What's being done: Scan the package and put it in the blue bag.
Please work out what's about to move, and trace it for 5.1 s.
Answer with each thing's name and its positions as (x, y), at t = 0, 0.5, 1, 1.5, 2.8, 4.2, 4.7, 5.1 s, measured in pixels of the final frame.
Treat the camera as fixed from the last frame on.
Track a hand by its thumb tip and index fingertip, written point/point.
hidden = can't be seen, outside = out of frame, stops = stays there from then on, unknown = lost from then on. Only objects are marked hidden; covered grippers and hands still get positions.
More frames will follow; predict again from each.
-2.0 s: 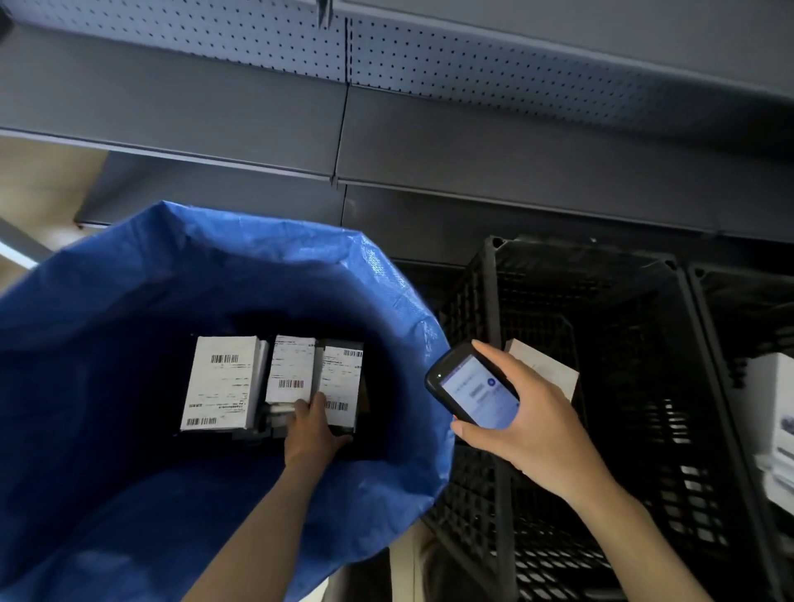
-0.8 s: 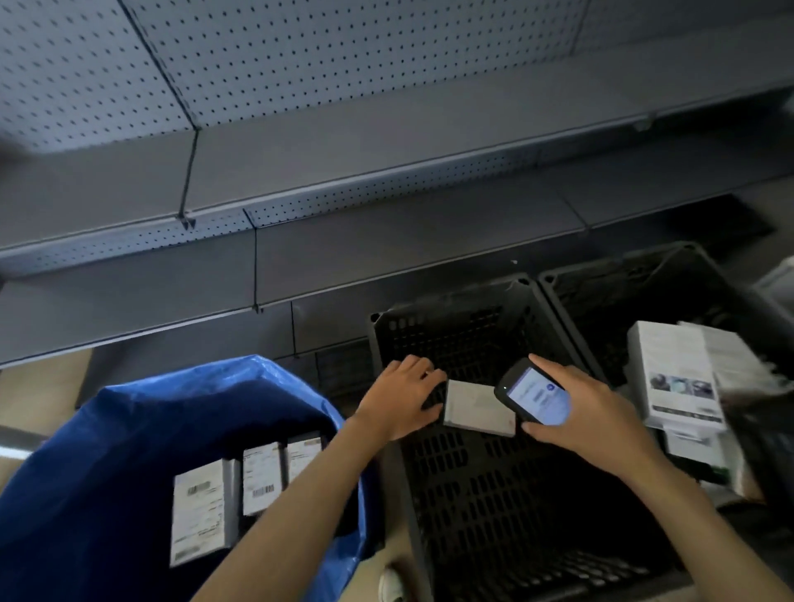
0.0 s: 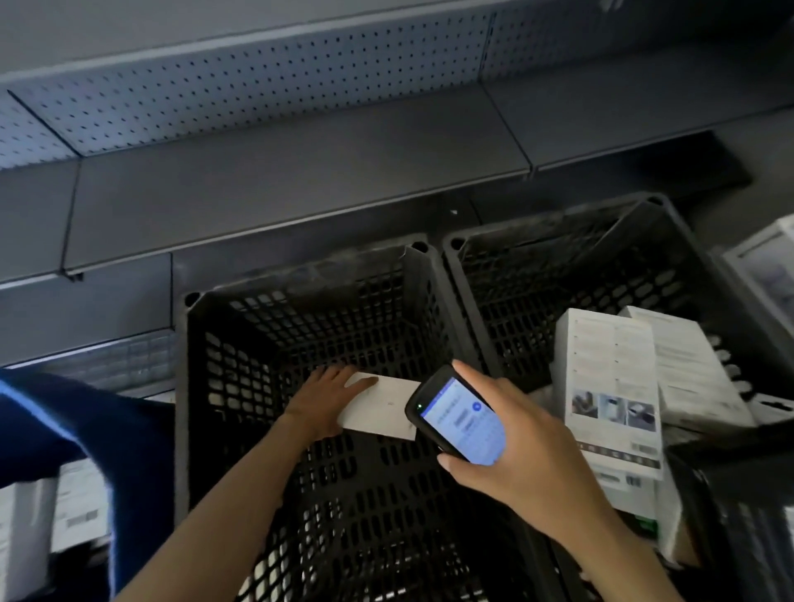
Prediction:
black handheld barcode scanner: (457, 417) (450, 426) (374, 539) outside (207, 569) (125, 551) outside outside
plain white box with shipping label: (380, 406) (360, 409) (249, 468) (126, 546) (125, 595) outside outside outside
left hand: (342, 425)/(371, 372) (350, 477)/(333, 401) (248, 569)/(205, 472) outside/(100, 534) outside outside outside outside
right hand: (442, 461)/(460, 360) (437, 473)/(450, 369) (330, 595)/(370, 447) outside/(151, 542) outside/(242, 496) outside/(54, 462) outside outside

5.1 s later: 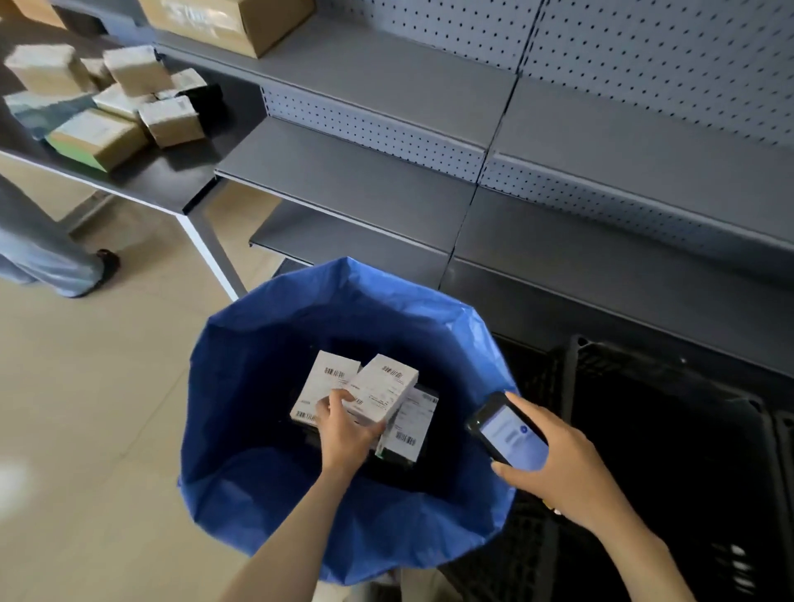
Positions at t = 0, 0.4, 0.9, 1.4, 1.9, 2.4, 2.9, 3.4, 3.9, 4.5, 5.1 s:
black handheld barcode scanner: (509, 434) (504, 435) (500, 445) (526, 458) (611, 487) outside outside outside outside outside outside
flat black box with white labels: outside outside outside outside outside outside outside outside outside outside (631, 454)
left hand: (385, 427)/(353, 401) (392, 434)/(366, 406) (390, 439)/(366, 407) (404, 419)/(392, 392) (519, 440)/(524, 413) (740, 546)/(743, 513) outside outside outside outside (734, 580)/(652, 473)
right hand: (495, 473)/(504, 395) (487, 469)/(503, 397) (481, 481)/(500, 409) (503, 492)/(531, 420) (580, 506)/(623, 447) outside outside outside outside outside (788, 563)/outside

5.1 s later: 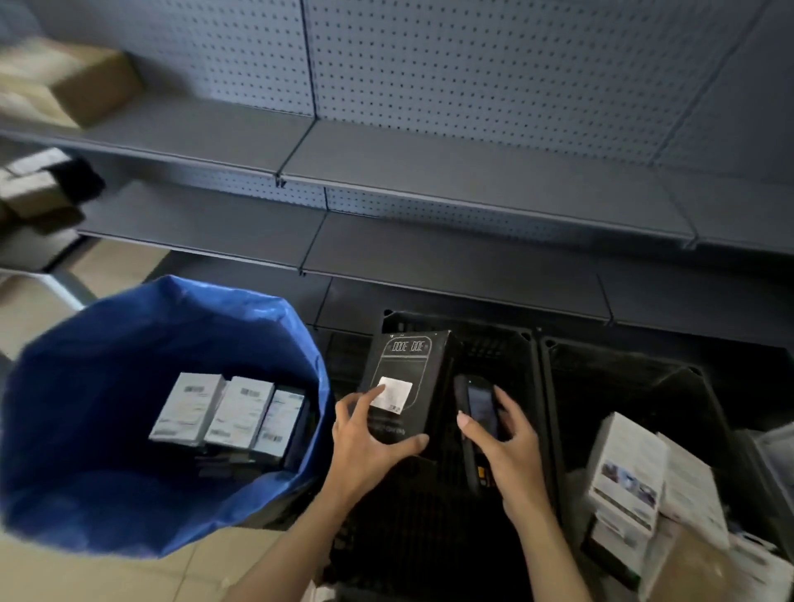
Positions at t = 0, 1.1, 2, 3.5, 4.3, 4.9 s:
black handheld barcode scanner: (479, 416) (399, 396) (407, 432) (418, 397) (485, 423) (353, 440)
flat black box with white labels: (404, 385) (397, 362) (371, 428) (364, 381) (354, 373) (255, 351)
left hand: (426, 443)/(387, 385) (361, 413)/(356, 381) (296, 391)/(296, 387) (307, 389)/(297, 339) (316, 394)/(315, 335) (194, 390)/(156, 340)
right hand: (457, 418)/(489, 384) (375, 398)/(414, 365) (380, 431)/(425, 398) (414, 436)/(415, 363) (492, 466)/(468, 377) (346, 488)/(342, 397)

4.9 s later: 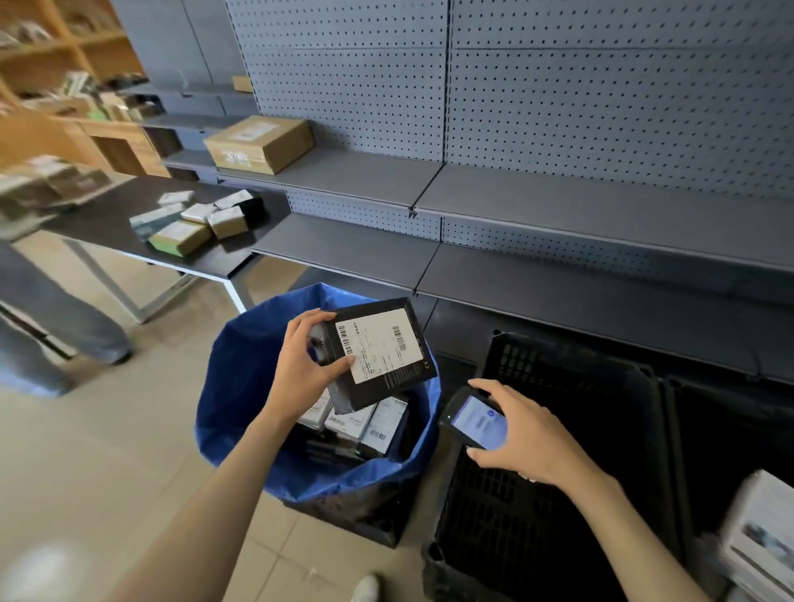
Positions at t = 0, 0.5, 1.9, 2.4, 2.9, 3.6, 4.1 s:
black handheld barcode scanner: (476, 420) (385, 367) (358, 364) (406, 371) (541, 433) outside outside
flat black box with white labels: (376, 353) (315, 368) (325, 399) (314, 390) stops
white box with product pictures and red mark: (762, 534) (762, 534) (762, 534) (762, 534) (762, 534) (762, 534) (781, 533)
left hand: (353, 360)/(335, 317) (285, 363)/(261, 338) (309, 399)/(308, 384) (352, 374)/(357, 370) (457, 391)/(460, 384) (765, 561)/(753, 531) outside/(778, 542)
right hand: (468, 458)/(468, 383) (377, 392)/(385, 344) (346, 383)/(360, 349) (391, 390)/(412, 350) (511, 442)/(564, 407) outside outside

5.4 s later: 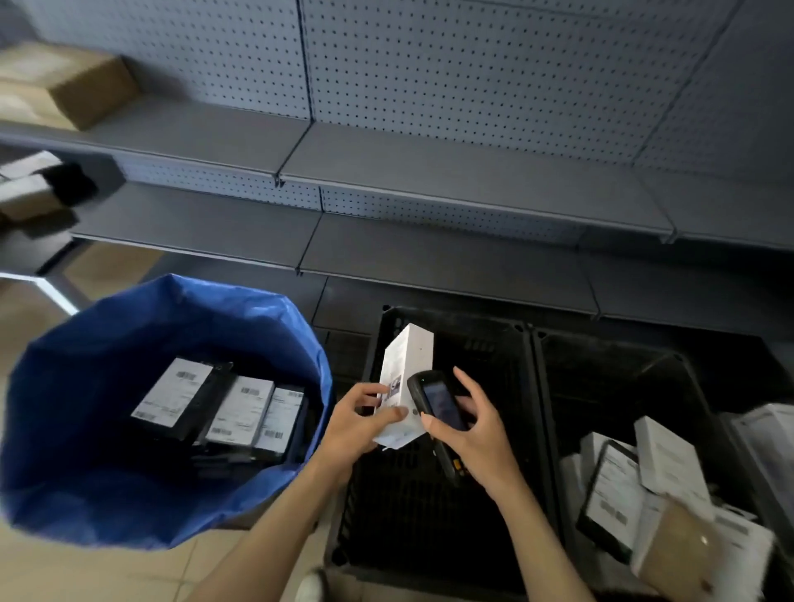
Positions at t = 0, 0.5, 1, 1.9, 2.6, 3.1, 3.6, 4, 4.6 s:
black handheld barcode scanner: (438, 408) (368, 417) (363, 420) (472, 399) (504, 405) (465, 406) (347, 371) (299, 355) (272, 357)
white box with product pictures and red mark: (404, 385) (366, 405) (357, 397) (374, 359) (375, 370) (351, 373) (273, 365) (246, 355) (230, 361)
left hand: (405, 413)/(391, 395) (347, 430)/(337, 410) (340, 440)/(333, 409) (348, 367)/(345, 354) (356, 367)/(362, 357) (325, 373)/(326, 359) (232, 363)/(226, 351) (199, 349)/(196, 337) (181, 351)/(179, 340)
right hand: (422, 419)/(453, 368) (348, 428)/(385, 385) (347, 426)/(381, 390) (466, 430)/(463, 357) (524, 442)/(479, 369) (482, 447)/(440, 376) (361, 402)/(324, 340) (313, 382)/(278, 327) (286, 381)/(254, 331)

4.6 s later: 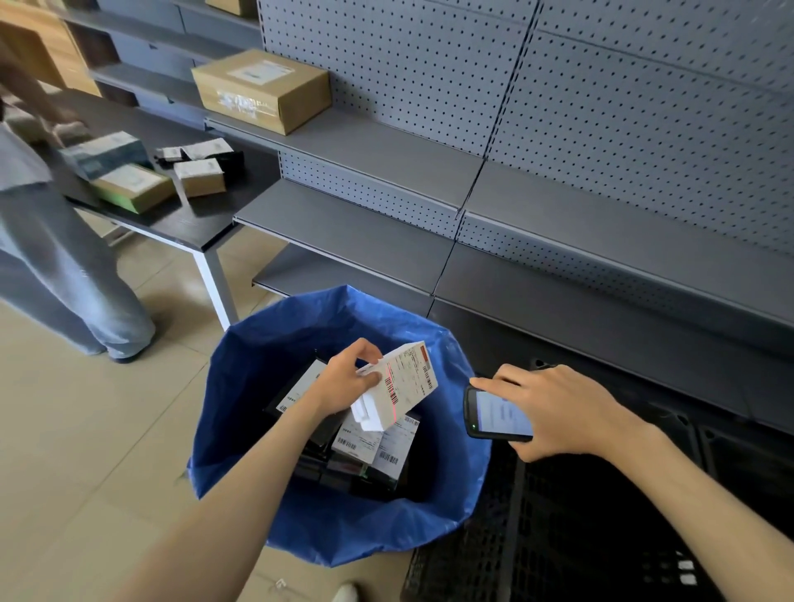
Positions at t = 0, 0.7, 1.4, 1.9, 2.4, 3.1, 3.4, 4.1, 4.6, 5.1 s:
black handheld barcode scanner: (499, 413) (514, 402) (514, 402) (494, 439) (489, 449) (476, 453) (466, 451) (485, 465) (494, 472) (575, 501)
white box with product pictures and red mark: (396, 386) (385, 381) (380, 394) (395, 428) (371, 429) (365, 435) (364, 430) (361, 421) (363, 417) (374, 424)
left hand: (377, 373)/(379, 362) (370, 365)/(372, 355) (362, 375)/(361, 370) (381, 440)/(374, 433) (353, 442)/(339, 454) (344, 452)/(320, 464) (356, 467)/(339, 460) (355, 466)/(377, 440) (357, 472)/(373, 444) (421, 456)/(429, 436)
right hand: (519, 446)/(475, 379) (533, 434)/(494, 365) (519, 433)/(503, 365) (493, 472)/(487, 403) (485, 484)/(485, 417) (470, 488)/(470, 421) (460, 486)/(463, 419) (475, 496)/(485, 430) (482, 501)/(499, 438) (553, 527)/(586, 466)

